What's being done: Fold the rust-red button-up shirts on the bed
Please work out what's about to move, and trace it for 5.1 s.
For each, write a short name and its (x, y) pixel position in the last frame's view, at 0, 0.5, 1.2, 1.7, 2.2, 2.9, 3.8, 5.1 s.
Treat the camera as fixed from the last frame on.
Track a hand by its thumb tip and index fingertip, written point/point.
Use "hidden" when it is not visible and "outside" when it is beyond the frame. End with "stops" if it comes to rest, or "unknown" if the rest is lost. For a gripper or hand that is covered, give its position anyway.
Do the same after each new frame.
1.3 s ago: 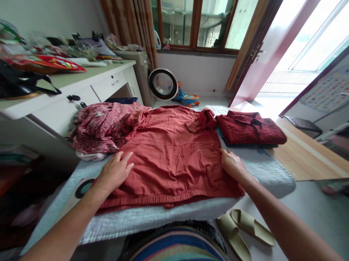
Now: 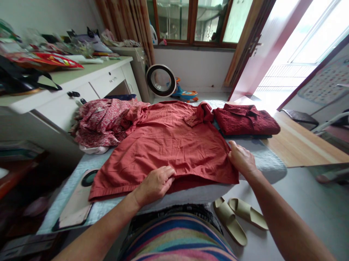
left hand: (173, 178)/(174, 181) (171, 186)/(176, 186) (138, 165)/(144, 161) (131, 133)/(132, 134) (124, 133)/(127, 124) (150, 144)/(149, 138) (161, 157)/(162, 157) (159, 154)/(162, 153)
right hand: (231, 151)/(228, 146) (201, 158)/(199, 152) (189, 152)/(189, 144) (186, 154)/(186, 147) (187, 154)/(186, 147) (186, 154)/(186, 147) (188, 156)/(188, 153) (190, 150)/(188, 151)

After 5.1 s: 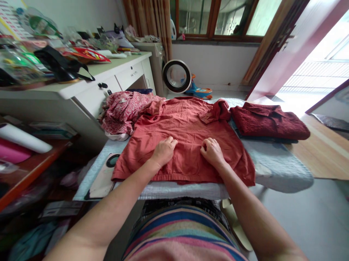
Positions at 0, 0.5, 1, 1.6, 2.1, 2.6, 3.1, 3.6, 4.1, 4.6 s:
left hand: (173, 147)/(177, 146) (189, 174)/(190, 156) (188, 174)/(189, 156) (195, 155)/(196, 148) (198, 159)/(198, 146) (196, 156)/(197, 146) (187, 157)/(187, 148) (171, 160)/(174, 150) (171, 163)/(177, 152) (185, 164)/(181, 166)
right hand: (204, 146)/(202, 148) (205, 149)/(208, 141) (210, 146)/(212, 138) (248, 158)/(248, 159) (249, 154)/(253, 151) (257, 168)/(249, 161) (221, 165)/(223, 154) (185, 152)/(184, 142) (195, 138)/(197, 129) (208, 140)/(206, 135)

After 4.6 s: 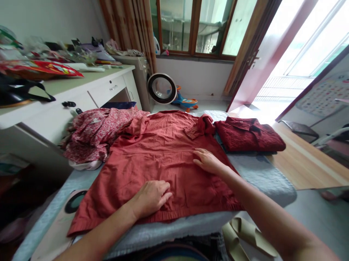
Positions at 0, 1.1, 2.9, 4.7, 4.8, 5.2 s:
rust-red button-up shirt: (164, 161) (164, 161) (164, 161) (170, 167) stops
folded dark red shirt stack: (249, 136) (248, 135) (252, 135) (242, 137) stops
left hand: (170, 193)/(166, 196) (235, 134)/(233, 134) (235, 138)/(223, 130) (174, 154)/(172, 144) (174, 154)/(172, 144) (170, 142)/(169, 136)

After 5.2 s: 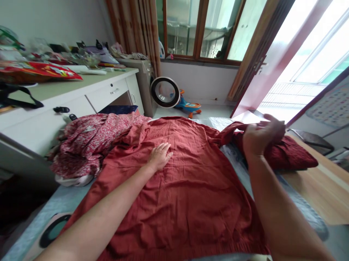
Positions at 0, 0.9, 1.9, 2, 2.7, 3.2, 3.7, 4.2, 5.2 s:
rust-red button-up shirt: (172, 180) (172, 180) (166, 173) (165, 171) (165, 171) (166, 171) (164, 175) stops
left hand: (172, 153)/(171, 145) (166, 145)/(165, 138) unknown
right hand: (236, 127)/(232, 119) (169, 141)/(169, 136) (180, 138)/(182, 133) (180, 138)/(182, 133) (180, 138)/(182, 133) (180, 138)/(182, 133) (180, 138)/(182, 134) (180, 138)/(182, 133) (167, 149)/(166, 142)

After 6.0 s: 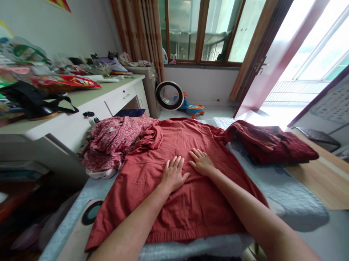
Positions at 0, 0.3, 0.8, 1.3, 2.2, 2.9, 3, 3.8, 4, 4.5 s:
left hand: (188, 173)/(184, 159) (183, 175)/(178, 161) (154, 162)/(145, 157) (179, 166)/(175, 155) stops
right hand: (189, 161)/(190, 152) (207, 154)/(210, 148) (212, 155)/(213, 151) (220, 142)/(221, 141) (238, 134)/(243, 128) (227, 132)/(226, 133) (225, 136)/(225, 137) (225, 138)/(223, 139) (227, 138)/(225, 136) (225, 142)/(230, 140)

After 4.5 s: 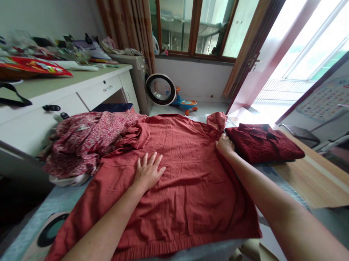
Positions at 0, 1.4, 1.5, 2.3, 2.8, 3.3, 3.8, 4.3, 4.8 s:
right hand: (216, 141)/(221, 138) (226, 151)/(228, 150) (224, 154)/(227, 151) (233, 167)/(234, 167) (232, 180)/(233, 168) (180, 192)/(179, 177) (175, 205)/(170, 201) (180, 212)/(174, 210) (205, 243)/(203, 222)

